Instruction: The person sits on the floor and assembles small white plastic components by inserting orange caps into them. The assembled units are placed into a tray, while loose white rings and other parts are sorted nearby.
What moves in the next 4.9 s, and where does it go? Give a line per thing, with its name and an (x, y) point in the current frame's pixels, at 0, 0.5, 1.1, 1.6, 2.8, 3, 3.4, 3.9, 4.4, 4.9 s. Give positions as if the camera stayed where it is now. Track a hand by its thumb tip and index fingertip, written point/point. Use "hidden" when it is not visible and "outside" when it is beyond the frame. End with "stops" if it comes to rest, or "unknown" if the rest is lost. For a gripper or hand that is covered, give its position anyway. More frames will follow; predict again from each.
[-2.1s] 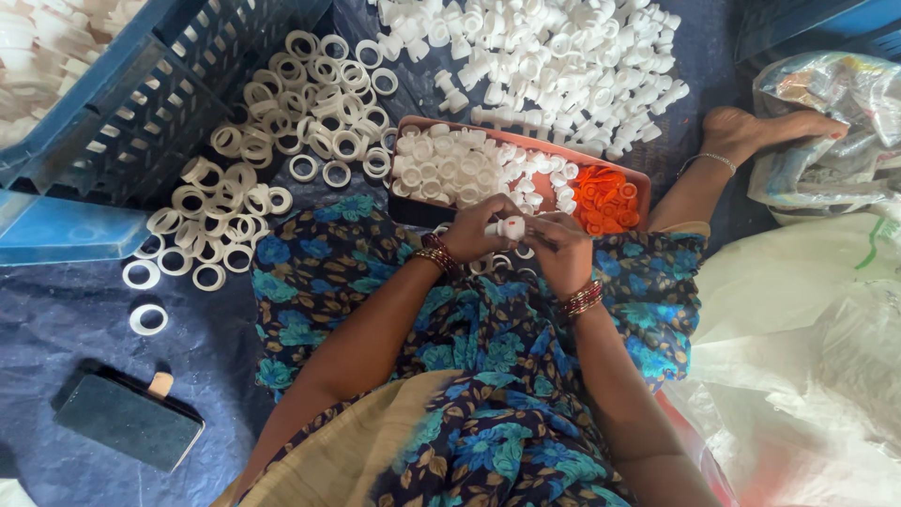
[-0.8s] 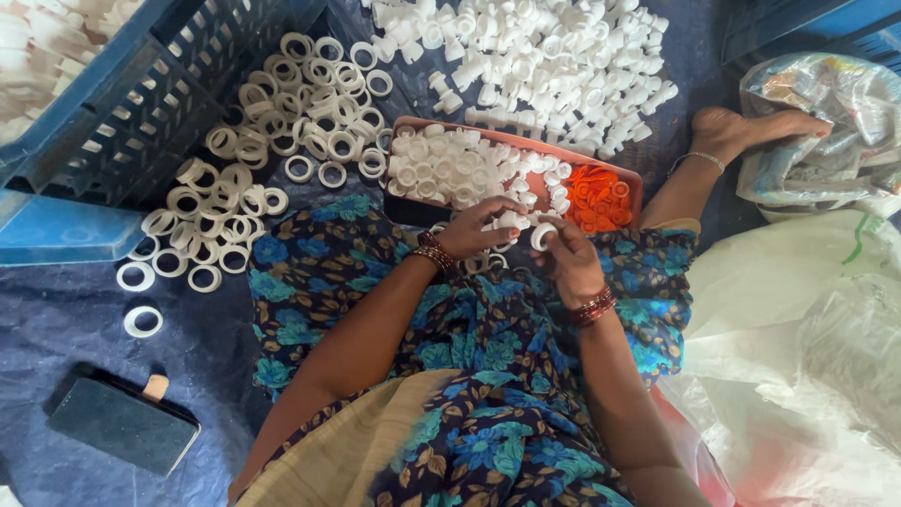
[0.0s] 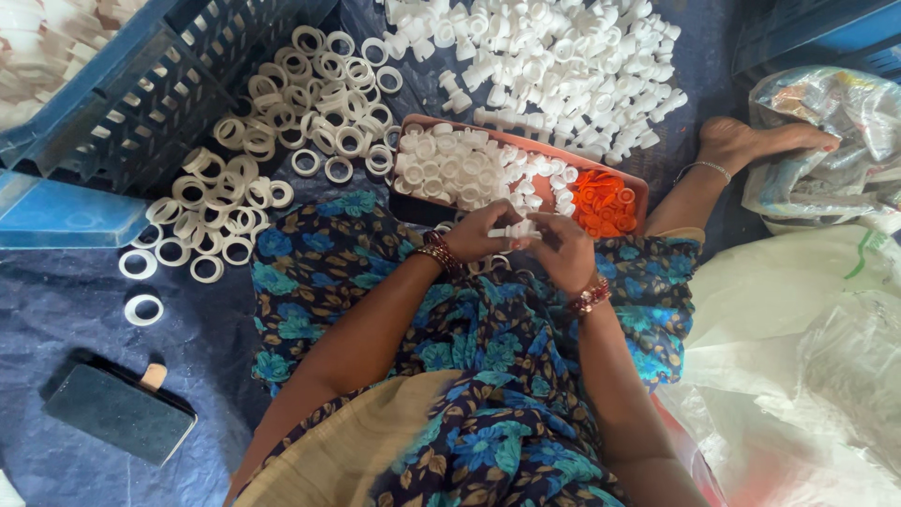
white plastic tap body: (510, 231) (509, 229) (508, 231) (508, 226) (500, 273) (500, 281) (505, 280) (512, 275) (512, 264) (511, 267)
white plastic ring: (527, 230) (526, 231) (522, 232) (519, 228) (506, 274) (507, 284) (510, 280) (518, 275) (518, 263) hidden
right hand: (527, 243)/(535, 217) (529, 249)/(528, 217) (530, 236)/(543, 197) (526, 238)/(542, 200) (521, 291)/(524, 266) (522, 293)/(515, 269) (520, 281)/(518, 265) (522, 288)/(523, 264) (518, 280)/(520, 254) (517, 265)/(509, 256)

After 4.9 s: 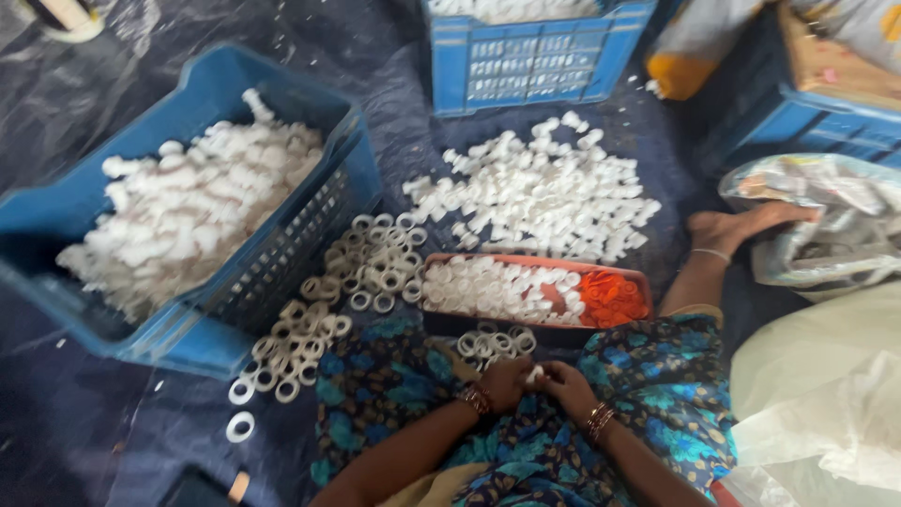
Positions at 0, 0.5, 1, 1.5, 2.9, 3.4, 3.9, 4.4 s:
white plastic tap body: hidden hidden hidden (525, 261) (521, 344) stops
left hand: (531, 378)/(528, 368) (401, 257)/(372, 237) (483, 314)/(481, 314) (487, 308)/(494, 308) (527, 356)/(539, 335) (528, 352)/(536, 333) (529, 360)/(534, 335) (529, 364)/(537, 339)
right hand: (538, 372)/(532, 365) (537, 360)/(532, 354) (544, 278)/(549, 264) (531, 273)/(540, 259) (536, 345)/(531, 339) (539, 350)/(527, 337) (537, 350)/(534, 338) (539, 347)/(537, 342)

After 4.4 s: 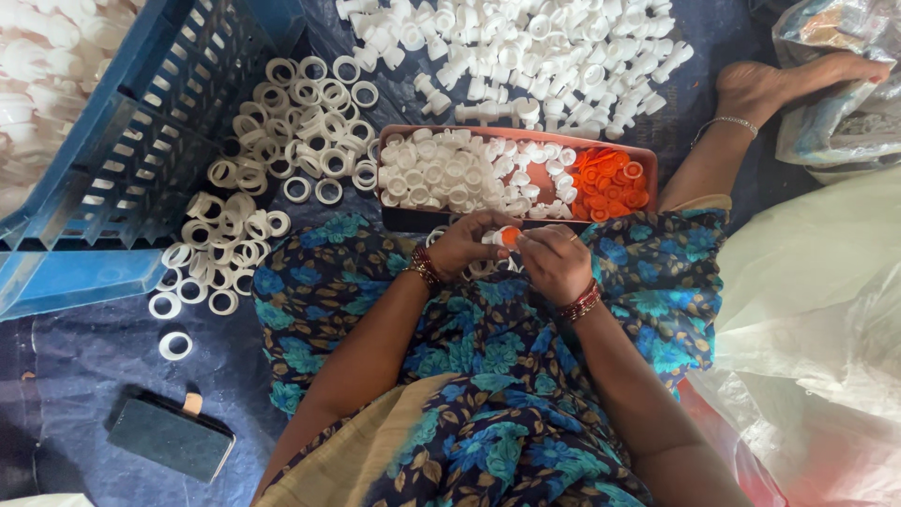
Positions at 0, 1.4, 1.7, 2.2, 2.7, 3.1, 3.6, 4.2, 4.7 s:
white plastic tap body: (500, 238) (496, 232) (498, 227) (498, 230) (499, 230) (499, 236) (488, 213) (509, 214) (514, 215)
small white plastic insert: hidden hidden hidden (572, 182) (511, 233) (511, 235) (499, 211) (519, 214) hidden
white plastic ring: hidden hidden hidden hidden hidden hidden (511, 240) (534, 226) (524, 219)
left hand: (507, 258)/(517, 227) (507, 248)/(510, 219) (506, 242)/(511, 216) (507, 245)/(513, 218) (510, 246)/(515, 216) (516, 254)/(519, 223) (499, 222)/(500, 204) (508, 225)/(515, 206) (509, 226)/(510, 213)
right hand: (522, 243)/(520, 240) (574, 202)/(570, 199) (580, 193)/(567, 187) (574, 195)/(575, 168) (524, 237)/(522, 227) (527, 240)/(525, 230) (511, 248)/(520, 235) (525, 240)/(545, 221) (519, 244)/(521, 212)

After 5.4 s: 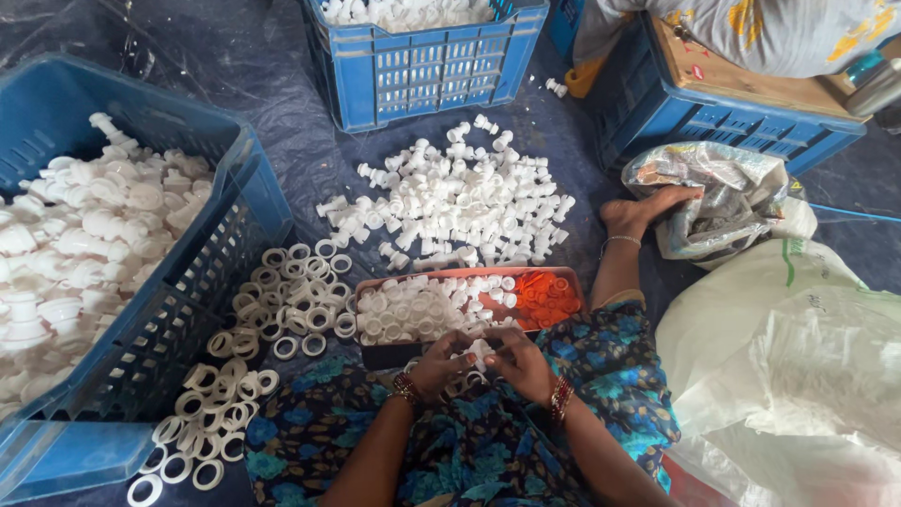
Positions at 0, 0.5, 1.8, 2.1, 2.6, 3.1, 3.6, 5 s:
left hand: (473, 356)/(472, 347) (473, 356)/(474, 346) (475, 356)/(472, 351) (475, 351)/(474, 348) (477, 357)/(475, 350) (476, 357)/(473, 349) (480, 378)/(470, 359) (481, 372)/(477, 353)
right hand: (486, 360)/(485, 332) (488, 358)/(488, 322) (483, 362)/(480, 335) (485, 361)/(479, 333) (483, 360)/(482, 334) (484, 364)/(482, 334) (477, 364)/(482, 358) (483, 373)/(488, 353)

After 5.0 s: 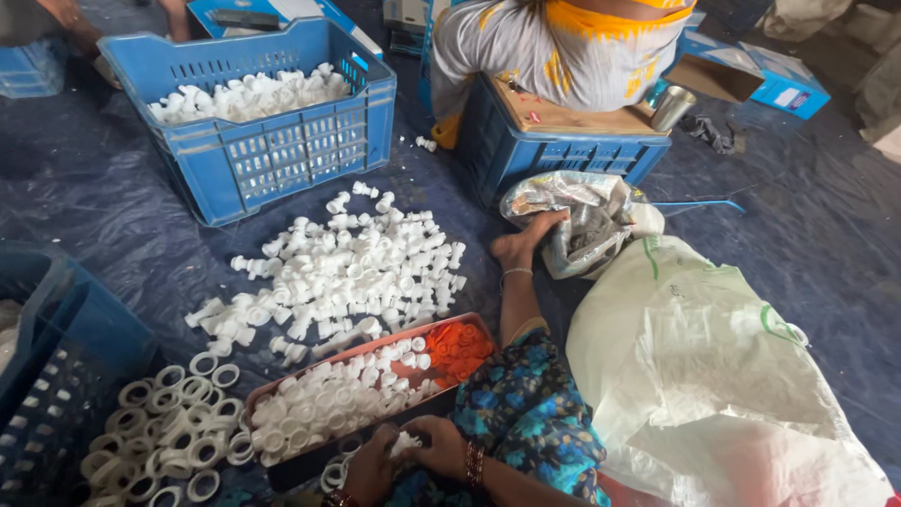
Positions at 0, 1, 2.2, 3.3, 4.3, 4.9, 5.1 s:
white plastic tap body: (403, 444) (389, 437) (392, 444) (397, 441) (396, 451) (392, 446) (387, 453)
left hand: (403, 457)/(395, 438) (388, 439)/(390, 440) (394, 451)/(401, 454) (398, 457)/(402, 454) stops
right hand: (403, 460)/(404, 435) (402, 452)/(389, 423) (397, 449)/(388, 433) (401, 448)/(392, 436) (395, 454)/(391, 440) (399, 440)/(394, 428) (400, 443)/(396, 436)

